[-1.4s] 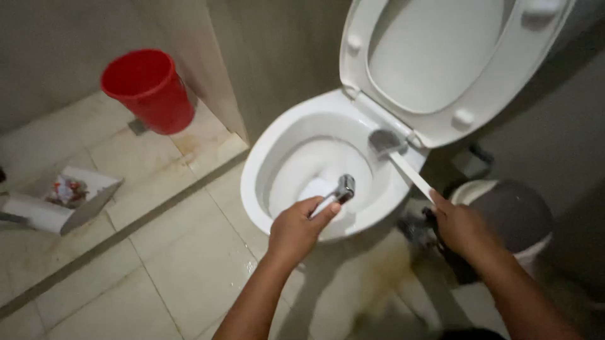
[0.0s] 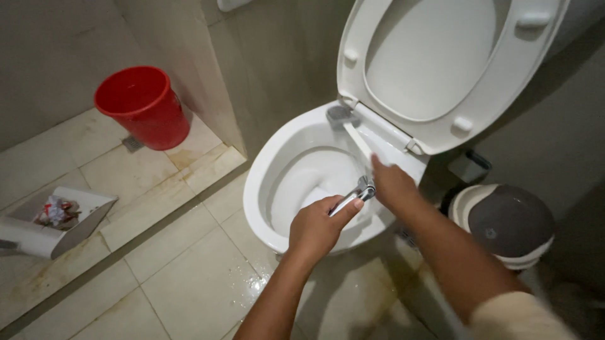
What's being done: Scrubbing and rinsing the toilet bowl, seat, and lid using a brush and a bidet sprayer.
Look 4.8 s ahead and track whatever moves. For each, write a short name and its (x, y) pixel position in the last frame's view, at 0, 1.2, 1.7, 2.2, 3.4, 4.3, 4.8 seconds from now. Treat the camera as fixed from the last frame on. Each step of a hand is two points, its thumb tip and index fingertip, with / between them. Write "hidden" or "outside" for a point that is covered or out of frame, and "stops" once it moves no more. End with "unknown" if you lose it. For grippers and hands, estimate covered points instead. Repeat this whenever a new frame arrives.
white toilet brush with grey head: (361, 145) (308, 153) (286, 181) (285, 176) (301, 226) (412, 260) (456, 244)
chrome bidet sprayer: (354, 195) (259, 185) (252, 203) (255, 212) (236, 217) (358, 247) (441, 230)
left hand: (362, 202)/(348, 217) (257, 191)/(260, 206) (253, 216)/(254, 220) (255, 224)/(259, 229) (229, 228)/(242, 234) (364, 258)/(352, 258) (456, 237)/(436, 246)
right hand: (377, 180)/(375, 158) (330, 182)/(324, 171) (312, 198)/(314, 198) (307, 194)/(299, 180) (317, 241)/(316, 231) (426, 290)/(416, 271) (470, 270)/(458, 253)

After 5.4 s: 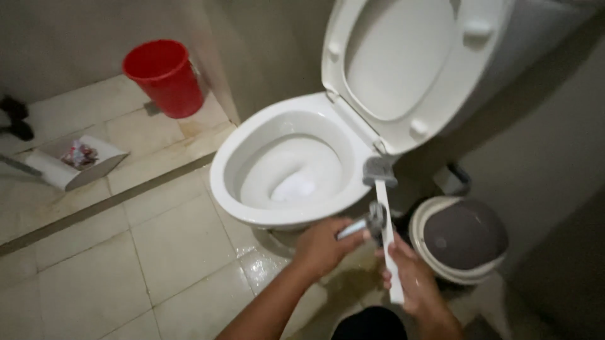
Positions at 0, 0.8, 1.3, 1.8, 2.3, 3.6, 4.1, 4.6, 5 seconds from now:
white toilet brush with grey head: (387, 225) (325, 220) (273, 255) (248, 202) (268, 183) (182, 72) (198, 27) outside outside
chrome bidet sprayer: (363, 226) (195, 222) (154, 193) (156, 100) (156, 75) outside outside outside outside
left hand: (369, 236)/(357, 229) (184, 228)/(194, 227) (140, 193)/(150, 205) (128, 93)/(152, 110) (135, 64)/(151, 92) outside outside outside outside
right hand: (392, 247)/(386, 234) (317, 248)/(325, 243) (242, 286)/(270, 296) (213, 239)/(242, 246) (201, 228)/(269, 234) (136, 85)/(122, 88) (126, 46)/(131, 67) outside/(293, 2) outside

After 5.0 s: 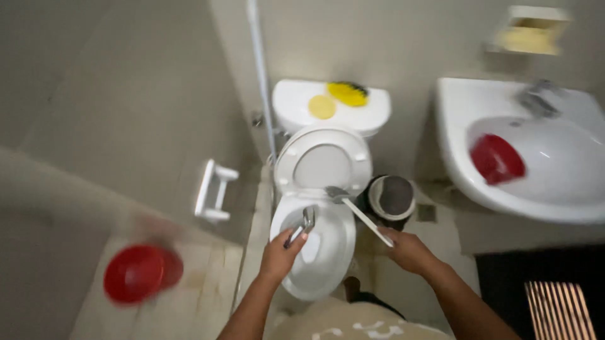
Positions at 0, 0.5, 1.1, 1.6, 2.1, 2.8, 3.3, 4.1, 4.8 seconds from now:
white toilet brush with grey head: (359, 214) (334, 183) (324, 147) (303, 204) (327, 296) (339, 318) (342, 312) (320, 272) (307, 254)
chrome bidet sprayer: (302, 226) (314, 242) (324, 247) (321, 276) (300, 321) (306, 332) (312, 302) (316, 310) (307, 297)
white toilet seat: (322, 162) (322, 162) (346, 174) (335, 219) (329, 251) stops
left hand: (306, 236)/(300, 233) (322, 249)/(313, 244) (333, 255)/(318, 253) (328, 285)/(313, 277) (306, 334)/(295, 322) outside/(298, 329) (318, 310)/(305, 309) (321, 316)/(313, 317) (312, 303)/(302, 302)
right hand: (389, 252)/(379, 228) (383, 198)/(368, 182) (371, 160)/(359, 148) (350, 236)/(342, 219) (363, 334)/(356, 322) outside/(356, 339) outside/(363, 330) (330, 299)/(329, 283) (319, 280)/(315, 267)

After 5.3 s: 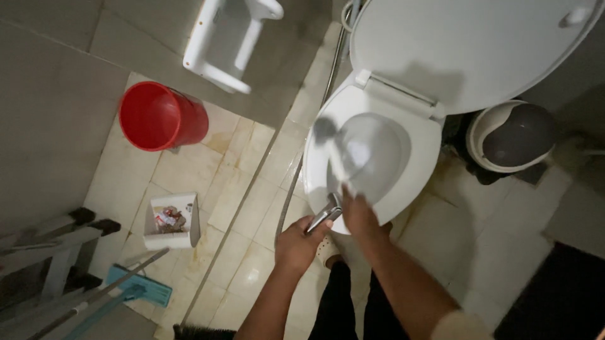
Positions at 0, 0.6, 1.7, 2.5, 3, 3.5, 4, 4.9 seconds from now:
white toilet brush with grey head: (337, 164) (343, 166) (344, 138) (336, 203) (347, 206) (410, 230) (444, 199) (577, 174)
chrome bidet sprayer: (325, 213) (328, 201) (350, 213) (314, 237) (337, 259) (399, 267) (409, 221) outside
left hand: (331, 222)/(317, 220) (332, 205)/(319, 211) (353, 223)/(337, 212) (318, 250)/(304, 237) (340, 273)/(330, 256) (403, 286)/(378, 258) (410, 246)/(389, 225) outside/(553, 228)
right hand: (346, 201)/(347, 188) (357, 207)/(353, 187) (360, 173)/(350, 170) (354, 239)/(350, 220) (360, 248)/(362, 227) (410, 255)/(409, 241) (440, 235)/(439, 223) (526, 186)/(510, 178)

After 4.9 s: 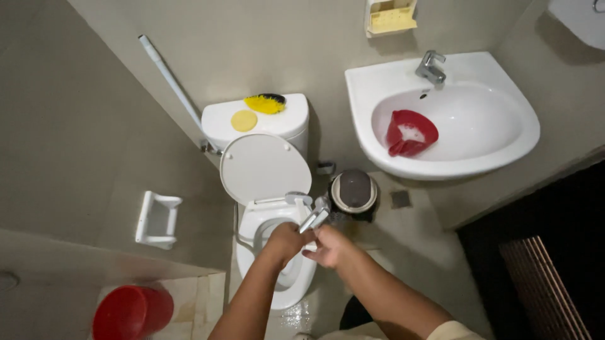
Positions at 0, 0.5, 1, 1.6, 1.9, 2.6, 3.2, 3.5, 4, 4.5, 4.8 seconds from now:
white toilet brush with grey head: (307, 215) (335, 179) (341, 174) (338, 141) (337, 131) (313, 187) (295, 250) (275, 271) (244, 281) (277, 236) (305, 221)
chrome bidet sprayer: (314, 218) (319, 184) (324, 184) (319, 165) (320, 159) (300, 213) (280, 289) (259, 309) (231, 316) (260, 273) (284, 245)
red plastic water dipper: (411, 133) (411, 133) (412, 144) (415, 141) (418, 144) (417, 153) stops
left hand: (313, 233)/(306, 236) (321, 206)/(317, 203) (325, 201)/(322, 201) (328, 182)/(326, 180) (330, 175)/(327, 173) (311, 228)/(307, 225) (288, 307)/(285, 298) (267, 328)/(265, 321) (246, 331)/(244, 325) (271, 292)/(268, 285) (292, 265)/(288, 263)
right hand: (311, 228)/(304, 228) (362, 170)/(354, 172) (409, 141)/(406, 144) (401, 143)/(397, 144) (410, 143)/(408, 144) (399, 120)/(401, 127) (327, 245)/(328, 249) (303, 283)/(302, 288) (262, 274)/(258, 266) (322, 198)/(319, 193) (369, 162)/(365, 154)

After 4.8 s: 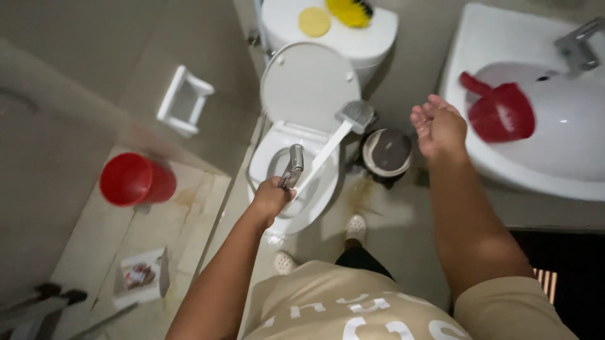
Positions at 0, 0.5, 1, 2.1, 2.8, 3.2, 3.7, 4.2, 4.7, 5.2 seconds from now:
white toilet brush with grey head: (326, 151) (372, 135) (379, 145) (273, 197) (242, 193) (249, 190) (258, 207) (232, 240) (229, 230) (228, 237)
chrome bidet sprayer: (293, 168) (346, 143) (352, 157) (246, 208) (224, 213) (228, 209) (204, 223) (196, 234) (197, 242) (204, 229)
red plastic water dipper: (501, 111) (502, 117) (508, 137) (466, 129) hidden hidden hidden hidden hidden hidden
left hand: (295, 192)/(292, 188) (344, 164)/(341, 164) (349, 177)/(348, 174) (244, 229)/(245, 226) (234, 229)/(233, 228) (235, 227)/(235, 226) (206, 236)/(202, 232) (186, 247)/(186, 233) (191, 251)/(194, 240) (196, 240)/(201, 231)
right hand: (433, 109)/(432, 98) (525, 105)/(523, 100) (509, 121)/(508, 117) (304, 108)/(299, 109) (252, 177)/(253, 170) (242, 214)/(245, 212) (258, 230)/(265, 223) (229, 272)/(236, 256) (227, 258)/(235, 245) (227, 273)/(232, 255)

